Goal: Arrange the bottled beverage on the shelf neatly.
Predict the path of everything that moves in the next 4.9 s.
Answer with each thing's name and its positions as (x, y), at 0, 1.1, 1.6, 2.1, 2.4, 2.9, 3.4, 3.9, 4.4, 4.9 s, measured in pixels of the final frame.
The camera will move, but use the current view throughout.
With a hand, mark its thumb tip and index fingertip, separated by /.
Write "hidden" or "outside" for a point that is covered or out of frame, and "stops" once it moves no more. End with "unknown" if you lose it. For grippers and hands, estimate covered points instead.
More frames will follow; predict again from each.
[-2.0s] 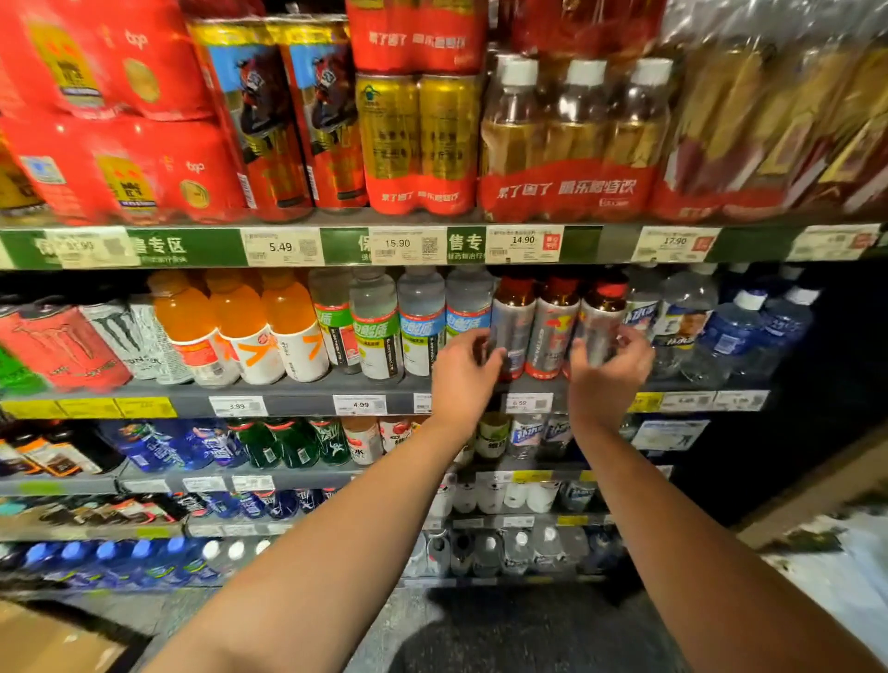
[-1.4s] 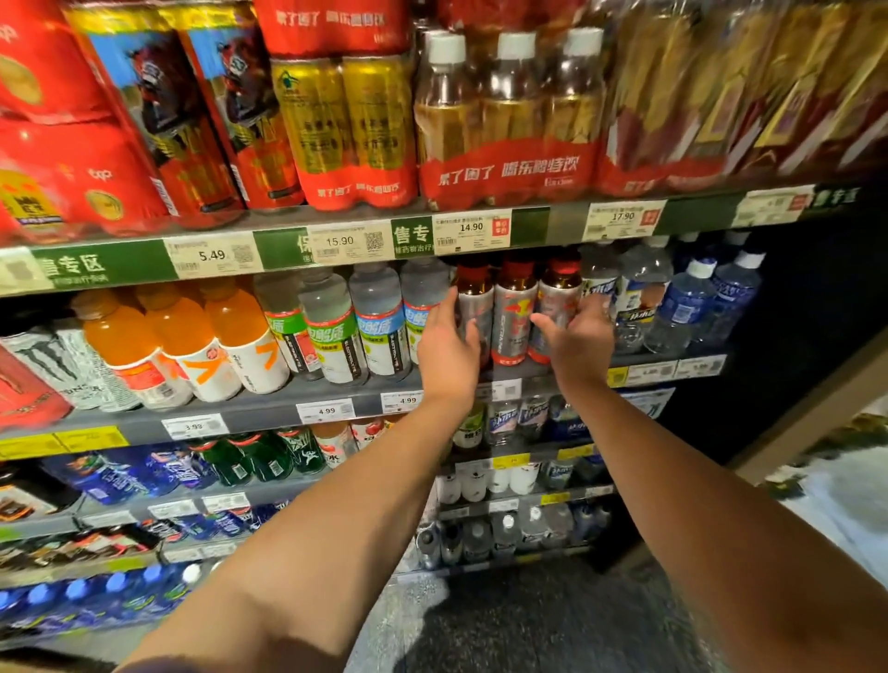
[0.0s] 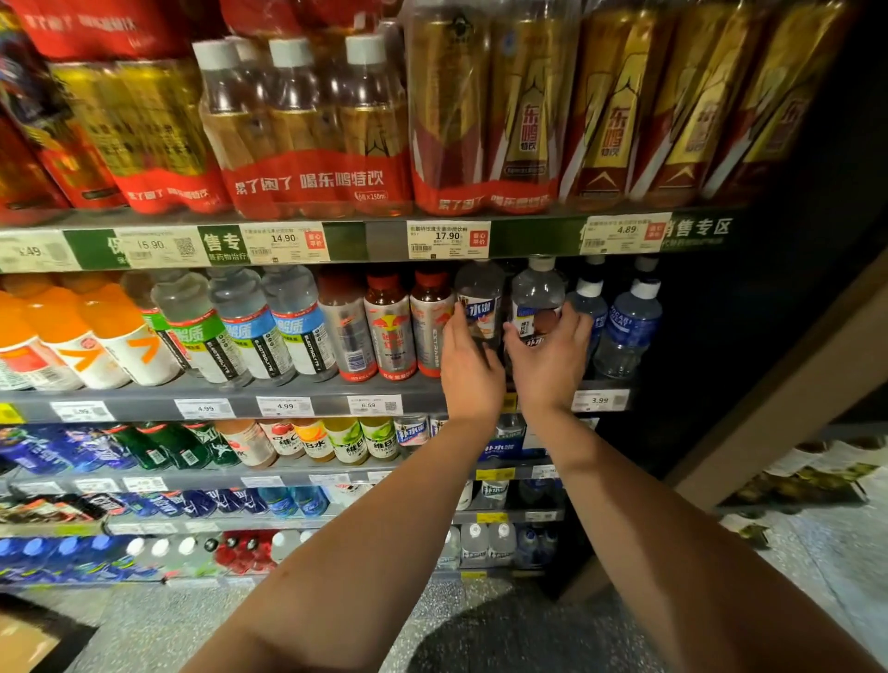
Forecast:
left hand: (483, 348)/(455, 300) (511, 316)/(474, 301) (513, 328)/(459, 303) (499, 332)/(465, 320) (551, 347)/(543, 348) (583, 353)/(565, 321) (542, 381)/(545, 366) (374, 477)/(369, 457) (327, 467)/(318, 461) (353, 446)/(332, 436)
right hand: (508, 324)/(563, 306) (518, 336)/(574, 307) (512, 335)/(568, 309) (509, 337)/(559, 308) (577, 345)/(621, 333) (606, 349)/(650, 328) (595, 379)/(638, 352) (418, 472)/(428, 445) (364, 464)/(380, 456) (384, 453)/(398, 434)

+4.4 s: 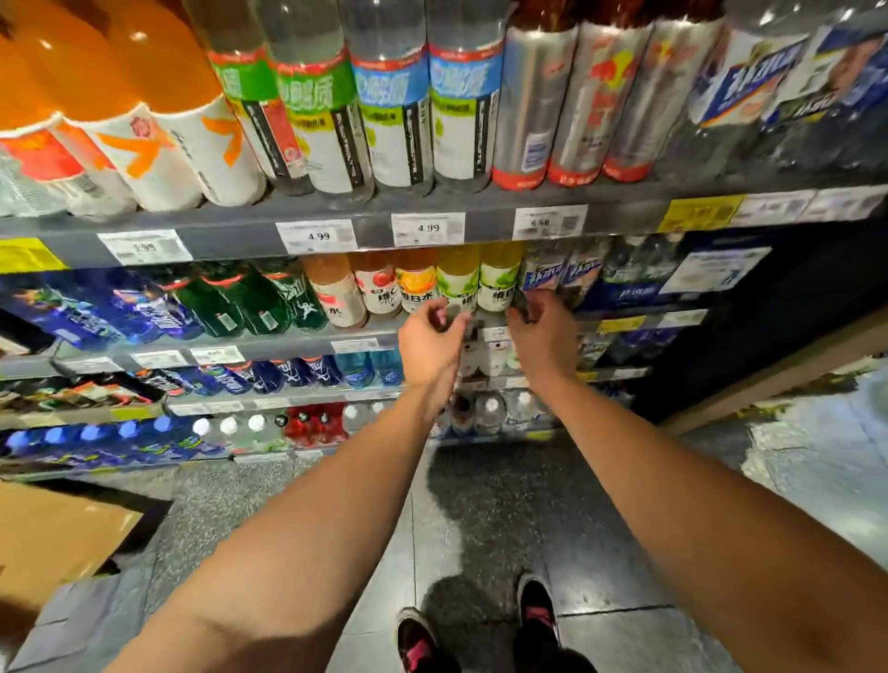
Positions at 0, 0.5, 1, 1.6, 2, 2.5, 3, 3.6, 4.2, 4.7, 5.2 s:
left hand: (465, 314)/(448, 310) (470, 296)/(440, 288) (464, 292)/(440, 284) (379, 296)/(374, 297) (348, 301)/(323, 295) (301, 299)/(284, 306) (290, 293)/(266, 285) (288, 315)/(271, 301) (139, 342)/(131, 342) (103, 324)/(66, 311) (83, 324)/(48, 314)
right hand: (510, 308)/(523, 300) (508, 302)/(519, 282) (495, 304)/(508, 288) (407, 311)/(409, 305) (356, 313)/(353, 313) (333, 298)/(353, 295) (321, 293)/(364, 292) (303, 311)/(322, 303) (151, 350)/(176, 329) (136, 326)/(185, 300) (127, 312)/(178, 293)

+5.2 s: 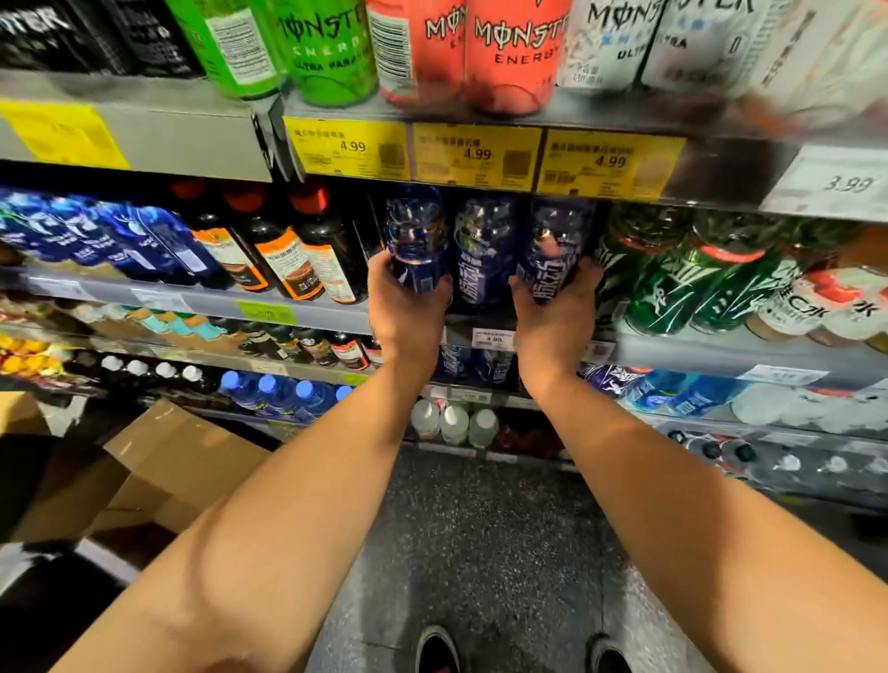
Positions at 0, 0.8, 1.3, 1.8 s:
left hand: (447, 280)/(405, 258) (450, 267)/(424, 242) (480, 283)/(399, 242) (486, 281)/(396, 239)

